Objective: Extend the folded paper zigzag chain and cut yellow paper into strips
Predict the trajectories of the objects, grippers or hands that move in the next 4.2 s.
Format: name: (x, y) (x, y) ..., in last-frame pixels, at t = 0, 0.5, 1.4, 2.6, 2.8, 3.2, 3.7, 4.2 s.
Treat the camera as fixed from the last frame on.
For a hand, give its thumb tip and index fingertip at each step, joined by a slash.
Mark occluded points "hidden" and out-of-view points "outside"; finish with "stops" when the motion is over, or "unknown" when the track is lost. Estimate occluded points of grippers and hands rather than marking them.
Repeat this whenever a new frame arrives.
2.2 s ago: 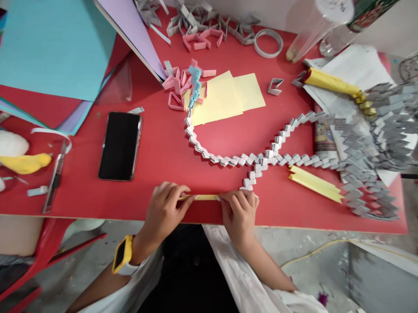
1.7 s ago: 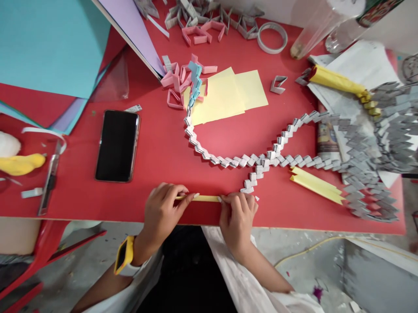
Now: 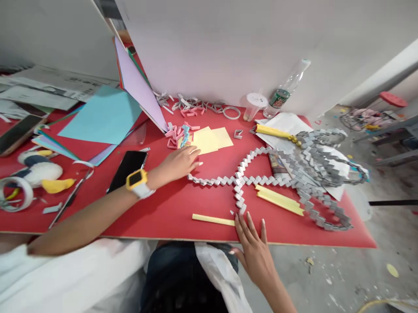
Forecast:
yellow paper strip: (214, 220) (261, 212) (273, 205) stops
yellow paper piece: (204, 141) (205, 139) (193, 214) (193, 211) (193, 212) (197, 211) (196, 218) (197, 214)
left hand: (198, 163)/(199, 153) (198, 148)/(207, 135) (178, 234)/(191, 227) (172, 212)/(171, 217) (172, 211)/(171, 213) (172, 211)/(173, 207) (177, 229)/(185, 224) (180, 213)/(180, 209)
right hand: (234, 242)/(238, 218) (268, 217)/(283, 201) (215, 229)/(204, 221) (213, 194)/(218, 205) (214, 194)/(219, 200) (198, 235)/(200, 210) (209, 225)/(210, 218) (210, 207)/(214, 210)

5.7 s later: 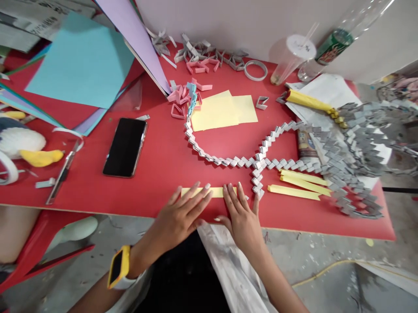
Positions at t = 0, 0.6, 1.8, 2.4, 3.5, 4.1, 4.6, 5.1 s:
yellow paper piece: (210, 192) (210, 192) (207, 190) (222, 182) (229, 180) stops
yellow paper piece: hidden hidden hidden hidden (183, 167) (194, 204) (204, 203) (207, 204)
left hand: (199, 212)/(206, 192) (191, 197)/(200, 193) (190, 183)/(184, 185) (197, 142)/(197, 132) (162, 192)/(177, 190) (167, 232)/(185, 221) (185, 215)/(189, 202) (184, 210)/(175, 194)
right hand: (221, 211)/(224, 189) (226, 198)/(221, 195) (223, 203)/(224, 184) (230, 208)/(244, 183) (238, 209)/(243, 200) (224, 218)/(223, 213) (233, 216)/(225, 216) (232, 203)/(231, 201)

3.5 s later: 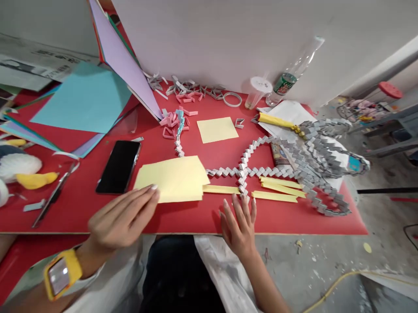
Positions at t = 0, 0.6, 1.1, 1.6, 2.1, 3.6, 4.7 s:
yellow paper piece: (172, 178) (183, 213) (193, 212) (196, 213) (197, 208) (198, 216) (199, 211)
left hand: (153, 202)/(167, 198) (158, 242)/(175, 229) (175, 226)/(179, 212) (174, 222)/(166, 207) (179, 208)/(172, 197) (183, 231)/(192, 223) (184, 210)/(181, 209)
right hand: (224, 215)/(224, 203) (212, 224)/(208, 216) (220, 222)/(213, 222) (219, 210)/(218, 208) (219, 205)/(219, 206) (217, 227)/(216, 214) (215, 206)/(218, 210)

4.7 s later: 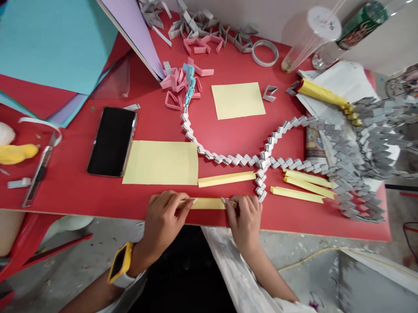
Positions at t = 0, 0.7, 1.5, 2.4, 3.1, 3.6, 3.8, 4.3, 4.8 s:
yellow paper piece: (208, 203) (208, 202) (207, 205) (206, 196) stops
left hand: (191, 201)/(188, 200) (190, 197)/(181, 193) (195, 211)/(202, 206) (195, 192)/(188, 192) (184, 201)/(179, 201) (186, 193)/(176, 195) (186, 190)/(175, 194) (187, 187)/(175, 190) (185, 188)/(174, 191)
right hand: (227, 200)/(230, 204) (216, 219)/(218, 198) (226, 211)/(216, 202) (224, 196)/(222, 197) (224, 197)/(220, 196) (225, 196)/(223, 198) (225, 195)/(224, 197) (225, 194)/(223, 195) (226, 194)/(227, 198)

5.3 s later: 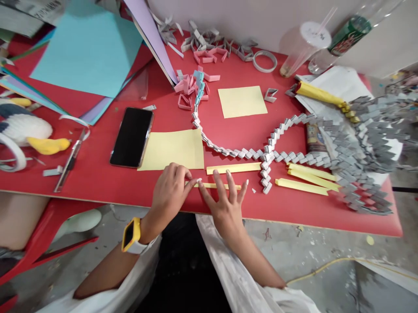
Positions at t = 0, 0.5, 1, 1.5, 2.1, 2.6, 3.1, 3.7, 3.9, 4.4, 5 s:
yellow paper piece: (212, 186) (212, 185) (216, 186) (220, 186) (221, 186) (221, 185) (225, 184) (214, 183) (213, 183) (216, 183) (221, 176)
left hand: (196, 178)/(189, 178) (196, 179)/(190, 179) (199, 184)/(204, 179) (216, 185)/(215, 184) (215, 182)/(219, 180) (215, 191)/(224, 185) (212, 193)/(224, 185) (179, 190)/(198, 185) (174, 191)/(194, 184) (173, 191)/(194, 184) (160, 168)/(169, 157)
right hand: (220, 196)/(202, 183) (243, 203)/(225, 182) (239, 189)/(237, 189) (236, 184)/(235, 186) (237, 182)/(236, 187) (236, 180)/(237, 185) (230, 200)/(230, 184) (235, 200)/(234, 184) (233, 200)/(235, 184) (234, 201)/(241, 182) (228, 206)/(234, 182)

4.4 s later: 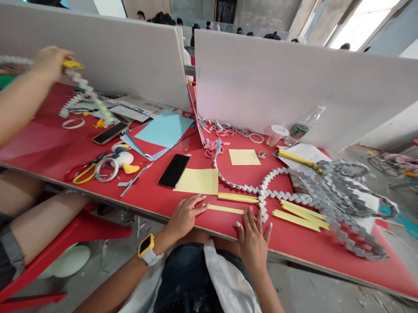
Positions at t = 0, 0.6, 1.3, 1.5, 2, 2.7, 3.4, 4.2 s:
yellow paper piece: (225, 209) (229, 203) (238, 190) (239, 190) (242, 193) stops
yellow paper piece: (197, 181) (198, 180) (197, 180) (195, 183) (218, 214) (221, 214) (220, 214) (218, 211)
left hand: (194, 208)/(209, 205) (188, 190)/(195, 184) (184, 190)/(193, 185) (181, 188)/(189, 185) (206, 229)/(216, 222) (201, 212)/(200, 206) (201, 209)/(202, 206) (199, 209)/(203, 206)
right hand: (239, 223)/(244, 210) (234, 224)/(239, 207) (237, 207)/(247, 195) (241, 210)/(245, 195) (238, 224)/(231, 212) (240, 217)/(238, 219) (237, 211)/(241, 218) (227, 240)/(231, 218)

